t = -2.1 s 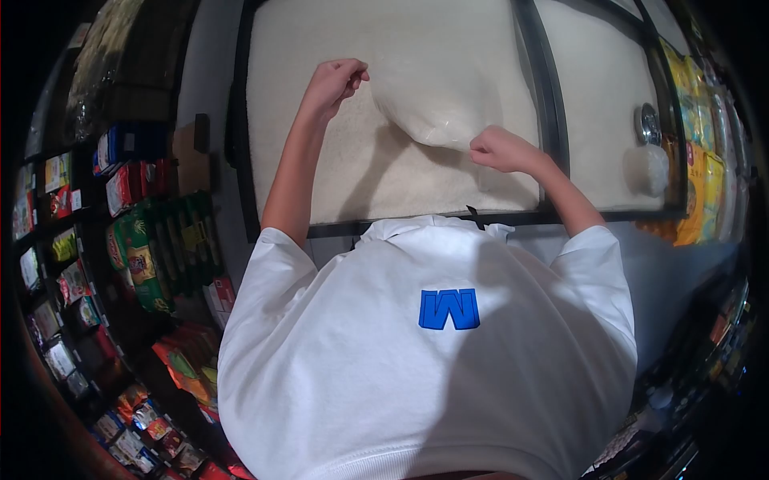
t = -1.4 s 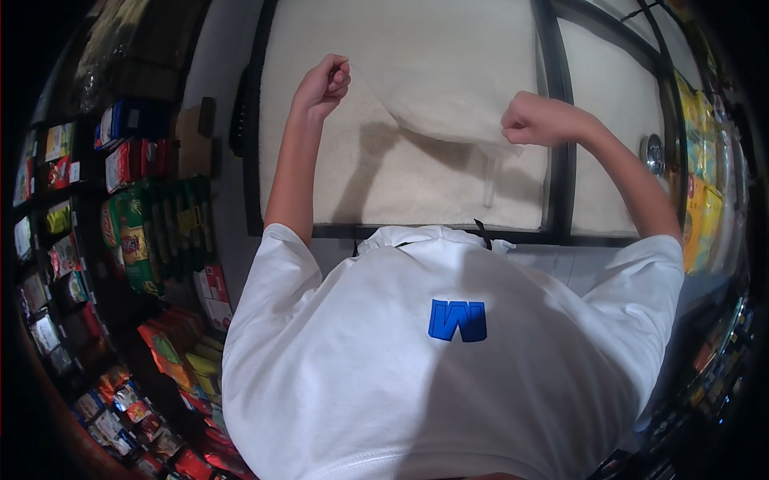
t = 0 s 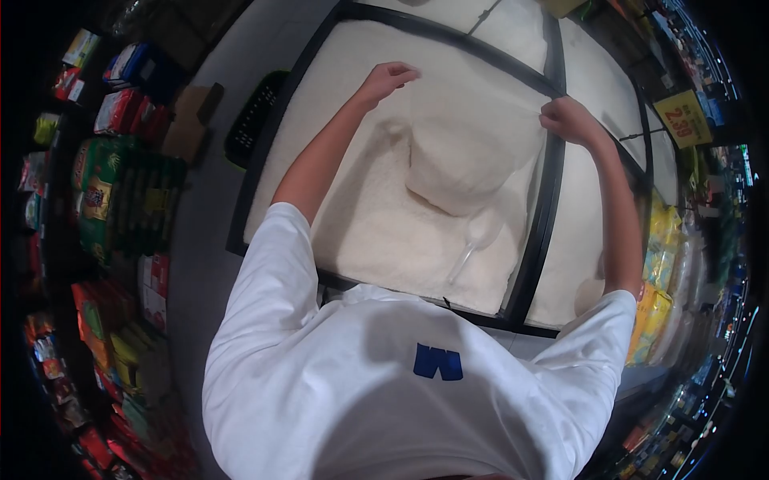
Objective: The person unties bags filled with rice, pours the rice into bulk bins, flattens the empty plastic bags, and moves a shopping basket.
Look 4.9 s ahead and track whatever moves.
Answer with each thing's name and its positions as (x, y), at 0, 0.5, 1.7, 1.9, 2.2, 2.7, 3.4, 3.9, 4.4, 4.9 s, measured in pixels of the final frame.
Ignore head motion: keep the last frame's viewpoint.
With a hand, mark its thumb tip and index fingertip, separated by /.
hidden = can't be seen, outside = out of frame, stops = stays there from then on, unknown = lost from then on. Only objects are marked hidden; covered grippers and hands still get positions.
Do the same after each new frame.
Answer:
clear plastic rice bag: (464, 150) (467, 148) (475, 143) (480, 132) (484, 129) (482, 124) (468, 144) (392, 126) (369, 173) (392, 182)
left hand: (414, 74)/(418, 72) (419, 77)/(419, 79) (411, 47)/(418, 57) (419, 33)/(422, 35) (439, 32)/(442, 32) (426, 28)/(435, 27) (384, 17)/(399, 18) (255, 95)/(298, 93) (288, 212)/(289, 211) (369, 239)/(373, 229)
right hand: (548, 119)/(557, 124) (541, 118)/(542, 117) (582, 137)/(590, 142) (597, 130)/(603, 134) (619, 143)/(623, 148) (621, 146)/(615, 132) (625, 129)/(607, 118) (476, 224)/(476, 219) (385, 263)/(384, 256) (423, 289)/(423, 281)

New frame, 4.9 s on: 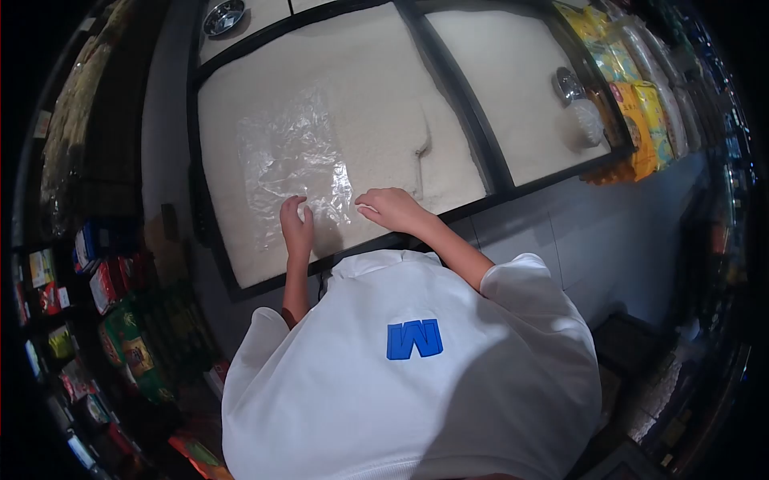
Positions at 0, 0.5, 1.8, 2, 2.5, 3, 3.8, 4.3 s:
left hand: (305, 209)/(303, 200) (452, 195)/(457, 185) (588, 131)/(586, 126) (585, 124)/(582, 119) (578, 119)/(574, 115) (600, 117)/(600, 111) (592, 108)/(589, 107) (583, 101)/(583, 102)
right hand: (364, 211)/(363, 205) (501, 268)/(501, 265) (672, 177)/(675, 177) (672, 160)/(675, 160) (679, 145)/(680, 144) (607, 119)/(604, 116) (606, 121)/(605, 120) (615, 119)/(613, 117)

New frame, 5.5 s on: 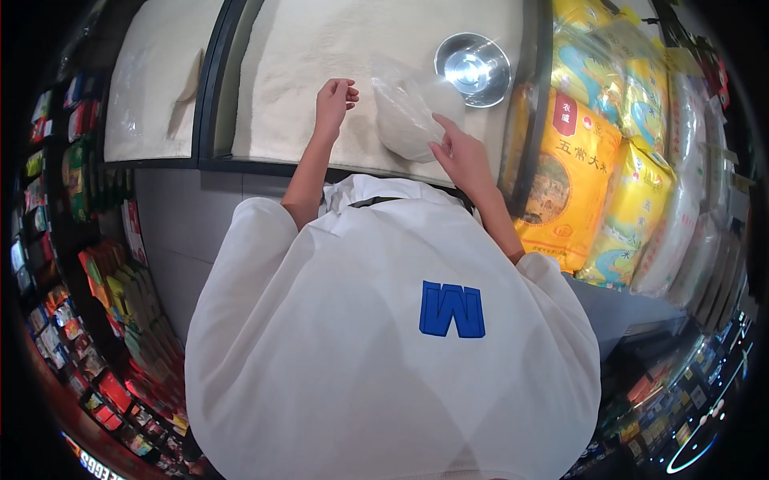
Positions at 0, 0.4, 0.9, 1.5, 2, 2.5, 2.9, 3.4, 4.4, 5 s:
clear plastic rice bag: (415, 114) (414, 114) (423, 120) (417, 120) (416, 125) (415, 116) (425, 114) (415, 105) (419, 96) (418, 92)
left hand: (344, 81)/(353, 83) (378, 93)/(383, 95) (377, 102)/(382, 103) (367, 101)/(372, 101) (368, 99)/(372, 102) (413, 98)/(384, 124) (374, 122)/(374, 132) (349, 92)/(350, 102) (402, 129)/(390, 99) (401, 89)/(379, 94)
right hand: (437, 147)/(434, 123) (428, 137)/(429, 131) (261, 296)/(264, 292) (249, 265)/(246, 264) (289, 223)/(283, 221) (434, 135)/(447, 116) (483, 97)/(479, 111) (470, 72)/(464, 83) (432, 133)/(454, 99) (438, 94)/(458, 96)

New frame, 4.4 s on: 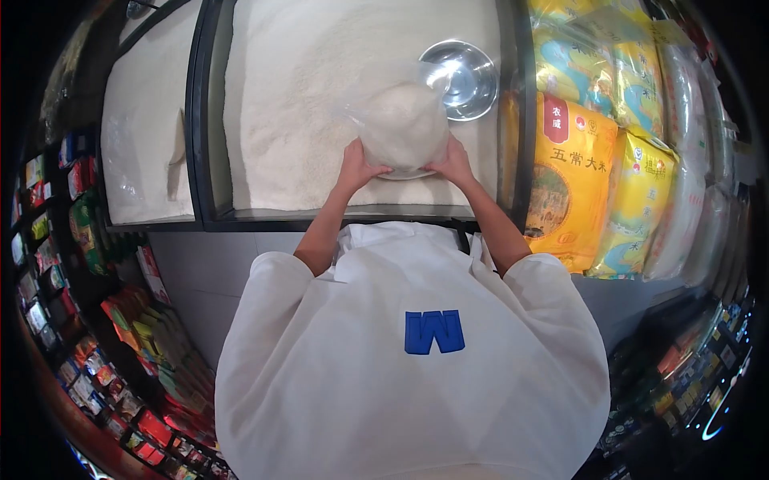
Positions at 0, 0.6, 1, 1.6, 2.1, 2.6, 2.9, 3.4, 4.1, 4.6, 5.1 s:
clear plastic rice bag: (404, 124) (402, 114) (403, 117) (402, 117) (401, 111) (400, 132) (398, 139) (399, 141) (399, 136) (393, 165) (391, 169)
left hand: (391, 169)/(374, 138) (384, 124)/(363, 132) (365, 140)/(358, 144) (384, 164)/(367, 153) (367, 131)/(360, 144) (356, 141)/(354, 159) (353, 151)/(356, 163) (341, 124)/(340, 133) (331, 102)/(347, 105) (347, 165)/(348, 163) (359, 199)/(348, 201)
right hand: (421, 167)/(439, 126) (422, 122)/(443, 118) (437, 141)/(448, 128) (432, 156)/(450, 144) (440, 135)/(452, 145) (442, 149)/(444, 159) (440, 153)/(441, 160) (450, 119)/(446, 124) (436, 97)/(434, 95) (439, 160)/(439, 165) (420, 170)/(418, 163)

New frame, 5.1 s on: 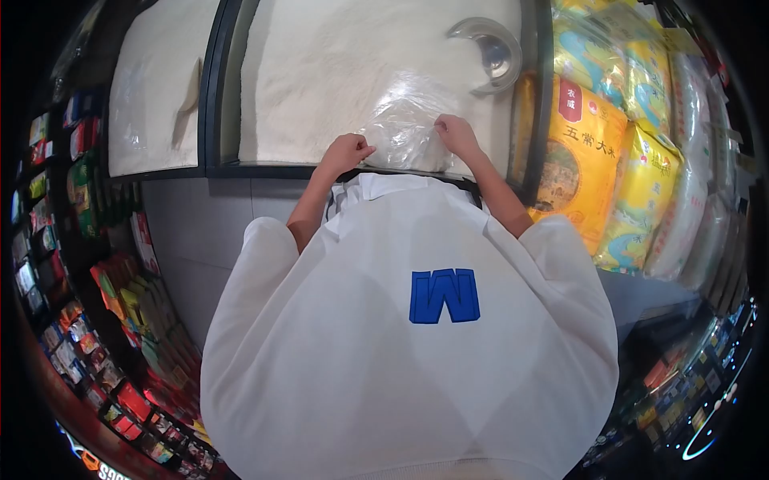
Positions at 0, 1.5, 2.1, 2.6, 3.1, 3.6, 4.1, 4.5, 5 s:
clear plastic rice bag: (408, 125) (411, 126) (410, 126) (411, 126) (409, 125) (410, 124) (411, 122) (425, 112) (430, 73)
left hand: (374, 148)/(362, 152) (349, 140)/(342, 147) (347, 153)/(348, 133) (350, 151)/(352, 135) (351, 147)/(348, 144) (351, 149)/(347, 144) (342, 136)/(336, 139) (339, 99)/(340, 105) (311, 8)/(318, 18)
right hand: (437, 129)/(436, 124) (462, 154)/(465, 162) (461, 158)/(460, 144) (465, 144)/(468, 139) (453, 157)/(460, 155) (448, 152)/(461, 151) (462, 152)/(475, 161) (514, 108)/(518, 131) (555, 54)/(558, 74)

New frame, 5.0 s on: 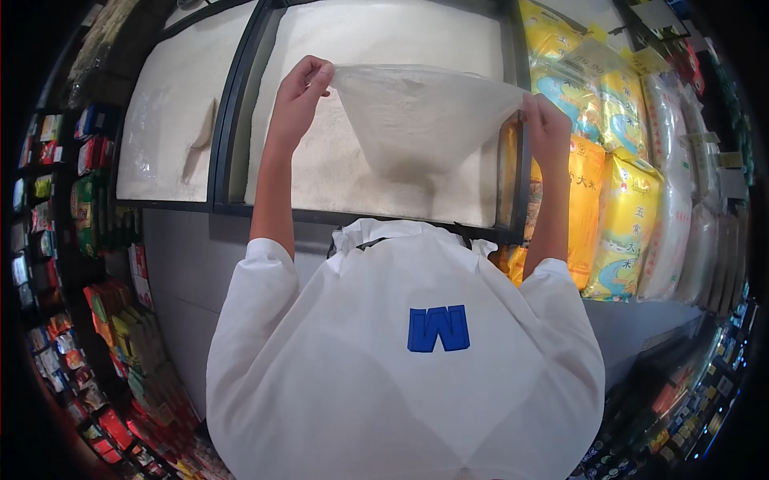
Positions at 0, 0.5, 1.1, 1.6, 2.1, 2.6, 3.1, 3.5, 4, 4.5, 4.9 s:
clear plastic rice bag: (421, 120) (417, 100) (415, 113) (420, 91) (446, 109) (439, 101) (443, 115) (438, 122) (439, 121) (440, 130) (432, 122)
left hand: (329, 63)/(333, 72) (350, 69)/(328, 54) (366, 58)/(360, 51) (352, 42)/(342, 33) (411, 78)/(404, 69) (400, 55)/(398, 45) (415, 64)/(410, 62) (416, 58)/(410, 59) (421, 62)/(419, 60) (415, 81)/(420, 63) (402, 59)/(403, 55)
right hand: (521, 96)/(527, 113) (514, 74)/(510, 76) (488, 62)/(484, 65) (528, 57)/(531, 56) (507, 57)/(505, 57) (520, 60)/(516, 67) stops

